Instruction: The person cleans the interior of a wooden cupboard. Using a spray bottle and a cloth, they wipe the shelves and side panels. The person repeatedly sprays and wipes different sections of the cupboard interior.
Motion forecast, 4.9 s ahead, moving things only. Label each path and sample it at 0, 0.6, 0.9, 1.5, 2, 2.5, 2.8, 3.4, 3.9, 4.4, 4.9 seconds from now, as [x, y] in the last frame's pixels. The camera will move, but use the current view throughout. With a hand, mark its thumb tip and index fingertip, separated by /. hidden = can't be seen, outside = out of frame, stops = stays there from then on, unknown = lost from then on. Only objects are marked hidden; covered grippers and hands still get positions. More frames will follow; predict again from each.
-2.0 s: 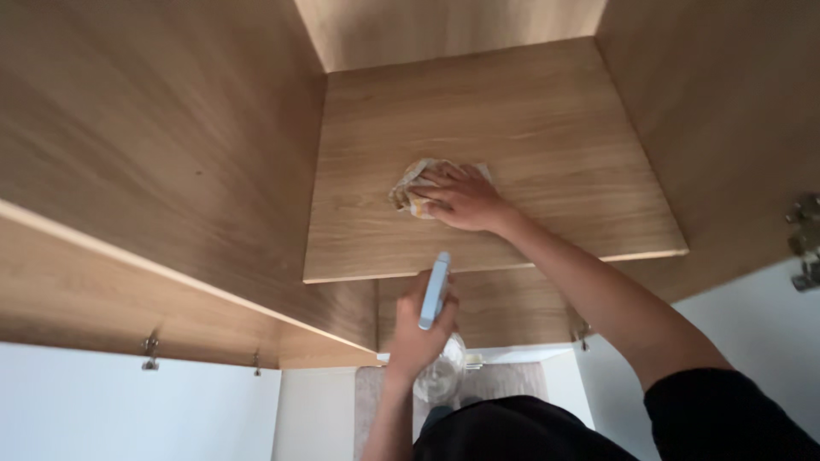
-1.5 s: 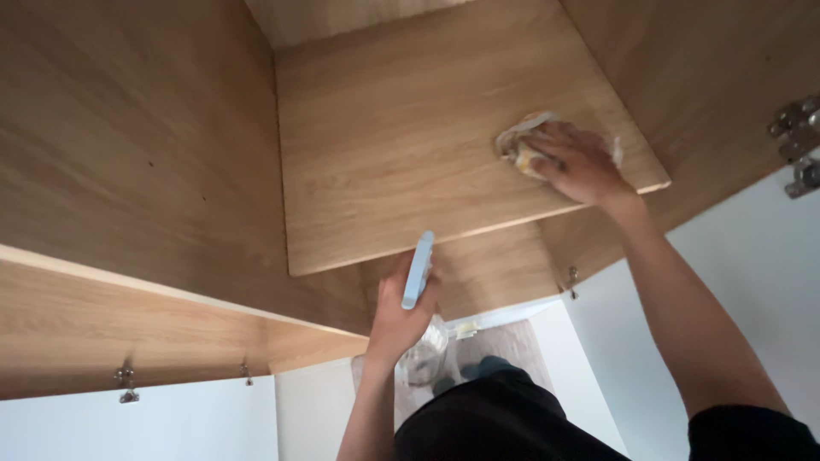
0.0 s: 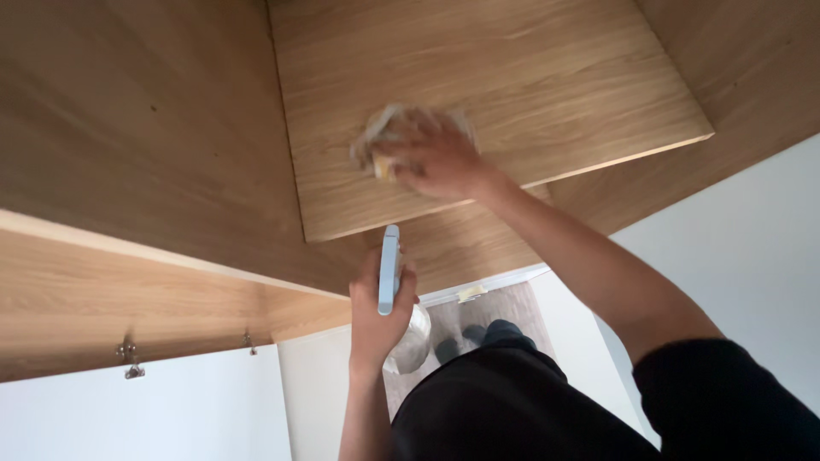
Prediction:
clear spray bottle with blue head: [388, 284] [435, 283] [433, 293] [397, 363] [382, 421] [374, 408] [365, 381] [361, 348] [325, 415] [333, 415] [345, 414]
white and yellow cloth: [395, 138] [623, 84] [605, 57] [493, 67] [342, 93] [324, 211] [368, 159] [381, 133] [258, 180] [263, 91] [193, 197]
left hand: [409, 267]/[406, 255] [455, 271]/[452, 251] [450, 280]/[444, 263] [407, 333]/[400, 321] [388, 390]/[377, 377] [378, 375]/[370, 364] [369, 353]/[359, 342] [362, 328]/[342, 314] [326, 387]/[295, 372] [333, 387]/[305, 375] [343, 388]/[315, 376]
right hand: [399, 172]/[381, 146] [609, 100]/[610, 71] [596, 80]/[594, 53] [492, 86]/[483, 61] [341, 105]/[329, 88] [342, 239]/[316, 224] [380, 183]/[362, 169] [387, 108]/[370, 126] [271, 187]/[264, 186] [262, 59]/[248, 90] [226, 221]/[192, 180]

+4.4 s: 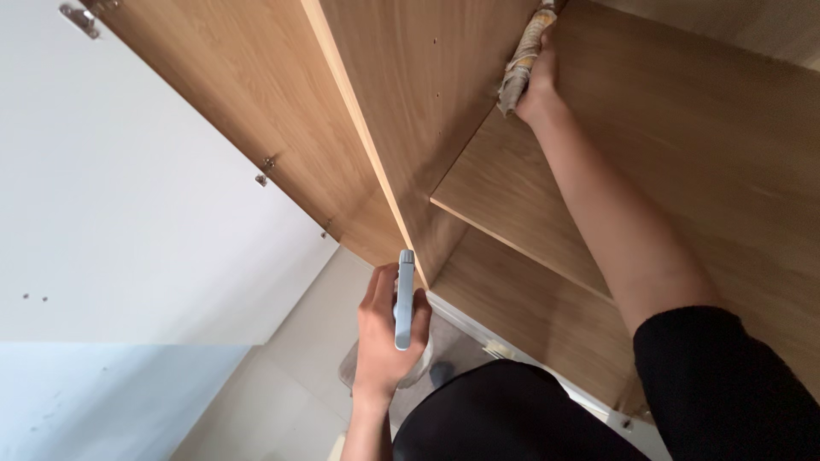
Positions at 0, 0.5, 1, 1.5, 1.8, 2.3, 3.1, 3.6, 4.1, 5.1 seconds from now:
clear spray bottle with blue head: [404, 312] [410, 320] [399, 334] [387, 345] [386, 350] [401, 343] [470, 297] [437, 325] [418, 337] [576, 358]
white and yellow cloth: [527, 58] [442, 93] [502, 30] [412, 105] [417, 53] [442, 116] [634, 146] [552, 136] [548, 114] [819, 279]
left hand: [419, 295]/[410, 270] [423, 303]/[413, 277] [412, 314]/[402, 291] [399, 327]/[389, 303] [399, 334]/[389, 313] [414, 327]/[406, 302] [486, 292]/[477, 274] [454, 317]/[444, 293] [436, 324]/[428, 302] [615, 362]/[616, 345]
right hand: [551, 34]/[517, 49] [447, 127]/[450, 81] outside/[499, 8] [401, 152]/[394, 113] [414, 87]/[424, 32] [455, 137]/[448, 123] [645, 135]/[639, 141] [541, 160]/[532, 149] [529, 132]/[532, 115] [804, 284]/[800, 260]

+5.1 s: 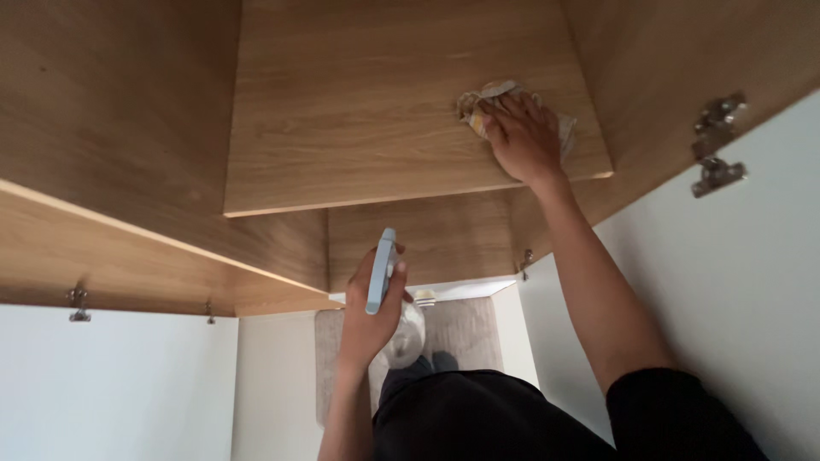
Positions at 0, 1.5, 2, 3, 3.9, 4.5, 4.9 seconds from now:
clear spray bottle with blue head: [378, 284] [324, 195] [341, 175] [413, 54] [417, 92] [408, 123] [390, 127]
white and yellow cloth: [497, 109] [465, 7] [426, 92] [492, 154] outside [641, 5] [632, 19]
left hand: [401, 265]/[400, 251] [345, 188]/[350, 172] [368, 168]/[376, 159] [453, 38]/[455, 42] [451, 87]/[453, 91] [441, 119]/[445, 123] [423, 119]/[428, 121]
right hand: [490, 118]/[483, 104] [456, 20]/[445, 9] [421, 120]/[415, 94] [444, 161]/[443, 140] outside [617, 46]/outside unknown

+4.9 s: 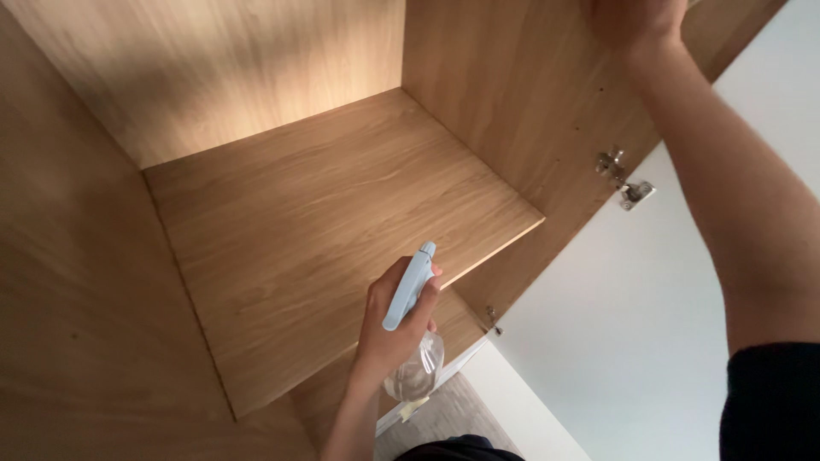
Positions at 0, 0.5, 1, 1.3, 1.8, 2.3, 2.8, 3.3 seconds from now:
clear spray bottle with blue head: [406, 297] [394, 196] [389, 185] [385, 182] [364, 174] [369, 173] [386, 194] [421, 242]
white and yellow cloth: [522, 111] [522, 126] outside outside outside outside [494, 61] hidden
left hand: [436, 278]/[437, 275] [421, 169]/[415, 177] [414, 171]/[408, 171] [406, 169]/[401, 166] [389, 157]/[387, 154] [392, 156]/[392, 155] [408, 177]/[407, 173] [449, 227]/[449, 216]

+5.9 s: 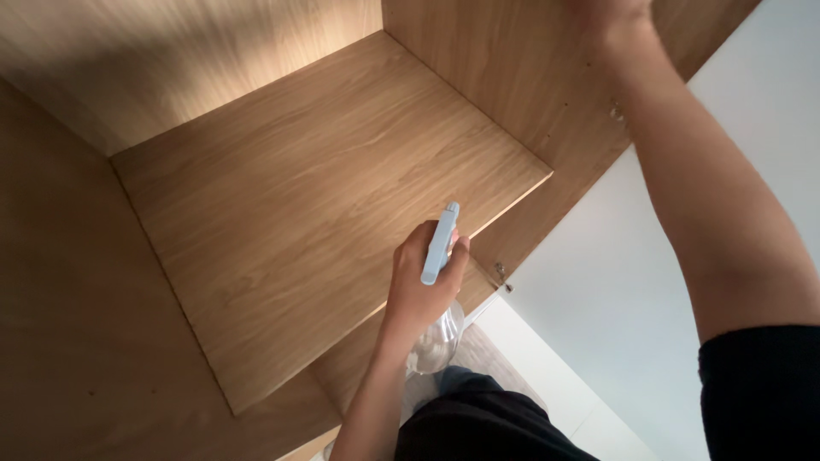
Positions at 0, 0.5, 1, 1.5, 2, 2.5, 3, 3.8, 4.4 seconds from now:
clear spray bottle with blue head: [436, 257] [409, 284] [389, 310] [339, 339] [337, 351] [347, 361] [375, 342] [330, 300] [297, 279]
white and yellow cloth: hidden [499, 74] [489, 137] [389, 140] [404, 166] [416, 87] [402, 134] [358, 135] [346, 75]
left hand: [463, 240]/[455, 243] [433, 265]/[427, 260] [410, 293]/[407, 284] [361, 319]/[358, 308] [354, 335]/[351, 315] [368, 360]/[339, 319] [393, 323]/[376, 297] [345, 282]/[334, 276] [309, 263]/[301, 261]

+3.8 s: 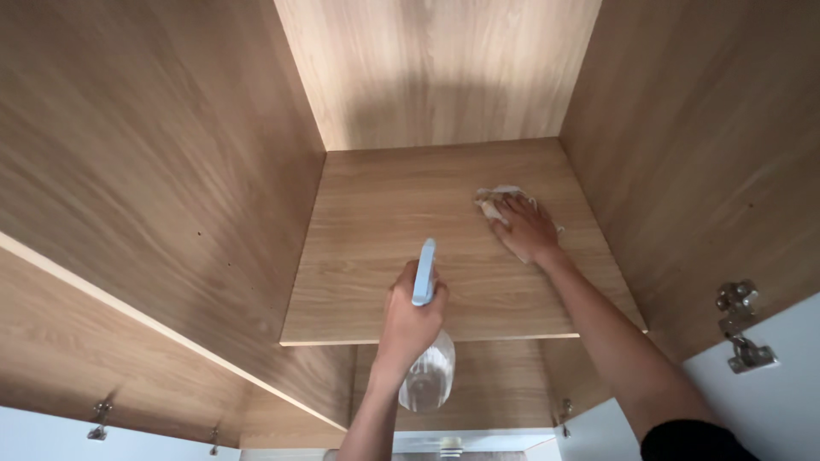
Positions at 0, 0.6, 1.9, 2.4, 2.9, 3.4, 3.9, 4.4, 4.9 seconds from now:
clear spray bottle with blue head: [423, 289] [407, 266] [363, 222] [353, 235] [331, 300] [323, 325] [381, 346] [404, 379] [415, 385]
white and yellow cloth: [502, 204] [516, 161] [489, 152] [477, 154] [375, 165] [330, 195] [422, 232] [504, 239] [528, 274]
left hand: [441, 283]/[435, 276] [422, 259]/[416, 257] [376, 208]/[375, 212] [366, 222]/[367, 228] [347, 283]/[345, 283] [342, 308]/[342, 309] [402, 332]/[402, 331] [427, 368]/[425, 360] [430, 375]/[427, 372]
right hand: [493, 223]/[498, 199] [502, 170]/[507, 152] [478, 162]/[483, 144] [464, 166]/[468, 148] [366, 177]/[364, 162] [332, 219]/[318, 196] [428, 259]/[422, 237] [496, 264]/[498, 239] [517, 299]/[523, 270]

